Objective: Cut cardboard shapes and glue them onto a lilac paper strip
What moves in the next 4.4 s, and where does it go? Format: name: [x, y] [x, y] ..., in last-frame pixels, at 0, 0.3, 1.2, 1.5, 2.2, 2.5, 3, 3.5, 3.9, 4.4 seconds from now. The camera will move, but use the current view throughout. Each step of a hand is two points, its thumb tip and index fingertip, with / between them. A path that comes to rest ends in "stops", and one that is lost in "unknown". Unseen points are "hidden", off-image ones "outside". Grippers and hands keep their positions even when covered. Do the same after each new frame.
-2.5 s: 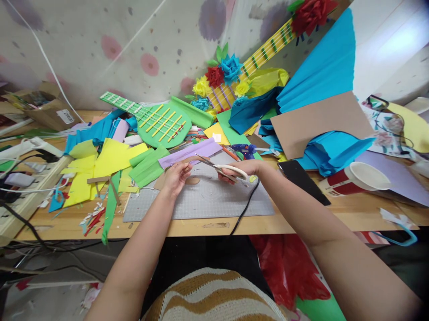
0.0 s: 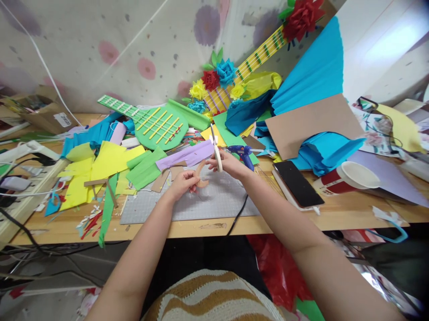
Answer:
white-handled scissors: [217, 150] [215, 149] [215, 168] [212, 169] [209, 170] [209, 170] [210, 165] [222, 171] [220, 174] [222, 175]
curved brown cardboard cutout: [200, 170] [199, 172] [197, 171] [197, 172] [196, 172] [196, 172] [195, 173] [189, 165] [189, 170] [191, 173]
left hand: [203, 178]/[198, 183] [200, 180]/[195, 185] [194, 168]/[190, 167] [197, 171]/[192, 169] [196, 170]/[191, 169] [196, 170]/[191, 169] [196, 170]/[191, 170] [192, 164]/[190, 162] [197, 168]/[195, 166] [197, 171]/[198, 169]
right hand: [207, 162]/[212, 160] [205, 163]/[211, 160] [211, 178]/[217, 169] [213, 178]/[214, 168] [212, 175]/[214, 169] [211, 175]/[214, 170] [213, 172]/[215, 169] [220, 177]/[229, 180] [223, 178]/[227, 185] [225, 180]/[230, 185]

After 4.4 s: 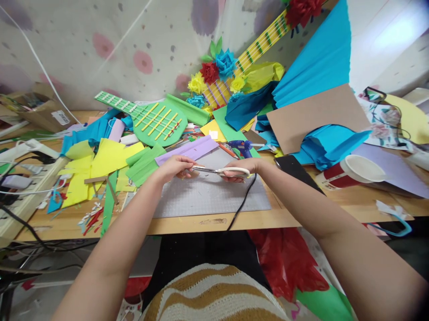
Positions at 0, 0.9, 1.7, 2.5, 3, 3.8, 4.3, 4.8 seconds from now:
white-handled scissors: [221, 171] [223, 170] [223, 170] [224, 170] [224, 170] [218, 162] [216, 169] [217, 170]
left hand: [196, 167]/[197, 165] [198, 168]/[198, 165] [198, 168]/[200, 167] [199, 170]/[202, 169] [192, 165]/[192, 163] [188, 165]/[188, 162] [190, 168]/[190, 167] [195, 165]/[195, 165]
right hand: [224, 176]/[230, 181] [225, 174]/[230, 178] [225, 174]/[232, 178] [225, 174]/[233, 178] [224, 178]/[233, 179] [221, 168]/[225, 160] [215, 178]/[222, 171] [213, 177]/[221, 176]

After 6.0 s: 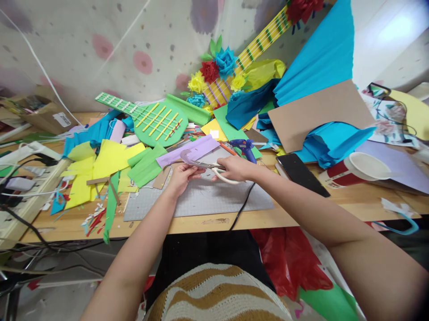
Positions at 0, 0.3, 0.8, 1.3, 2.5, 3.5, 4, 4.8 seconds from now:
white-handled scissors: [213, 169] [214, 167] [213, 167] [212, 168] [210, 169] [211, 168] [214, 166] [212, 155]
left hand: [199, 168]/[199, 165] [195, 165]/[194, 163] [195, 163]/[193, 163] [195, 163]/[192, 165] [198, 165]/[195, 166] [198, 165]/[196, 166] [196, 163]/[194, 165] [194, 161]/[189, 163]
right hand: [211, 180]/[221, 172] [211, 179]/[221, 172] [211, 178]/[220, 172] [209, 178]/[219, 173] [207, 179]/[217, 173] [207, 178]/[216, 172] [210, 175]/[219, 171] [207, 167]/[212, 160]

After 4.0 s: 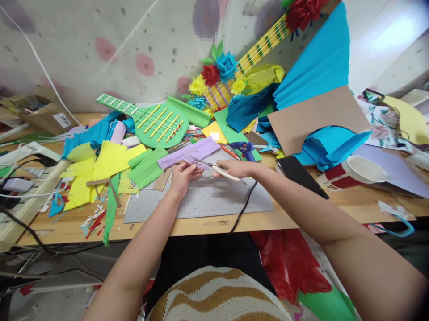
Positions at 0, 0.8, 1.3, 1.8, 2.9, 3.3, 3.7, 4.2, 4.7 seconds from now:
white-handled scissors: [215, 168] [213, 157] [221, 167] stops
left hand: [197, 165]/[195, 166] [195, 163]/[190, 165] stops
right hand: [212, 176]/[220, 173] [209, 169]/[213, 162] [220, 177]/[227, 171] [224, 175]/[234, 170] stops

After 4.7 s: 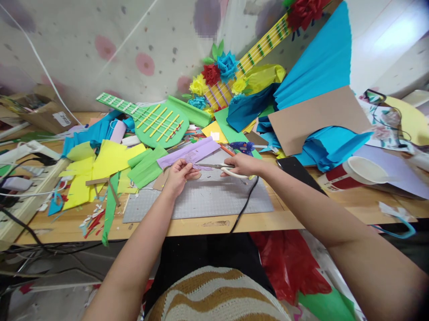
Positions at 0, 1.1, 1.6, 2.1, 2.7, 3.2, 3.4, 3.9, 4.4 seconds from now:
curved brown cardboard cutout: [191, 163] [193, 158] [194, 157] [200, 161] [199, 160] [198, 159] [197, 159] [201, 162] [202, 162]
left hand: [194, 163]/[187, 164] [190, 163]/[190, 163] [194, 163]/[192, 165] [198, 166]/[194, 165] stops

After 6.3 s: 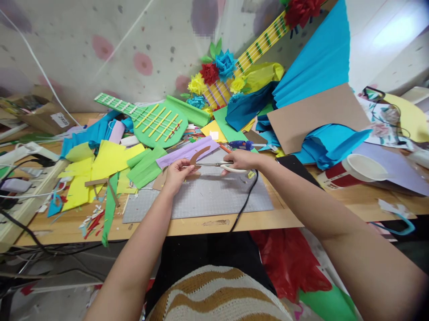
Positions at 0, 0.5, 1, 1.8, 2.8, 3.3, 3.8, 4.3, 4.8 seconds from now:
white-handled scissors: [223, 166] [223, 165] [223, 165] [223, 167] [215, 147] [210, 151] [207, 150] [218, 170] [217, 171]
curved brown cardboard cutout: [196, 156] [195, 156] [195, 157] [195, 156] [198, 155] [199, 157] [197, 157] [188, 152] [186, 153]
right hand: [222, 175]/[232, 169] [222, 174]/[232, 167] [222, 174]/[232, 167] [220, 176]/[232, 172] [204, 161]/[210, 159] [198, 165]/[203, 161] [195, 163]/[200, 159] [214, 180]/[222, 175] [213, 179]/[223, 176]

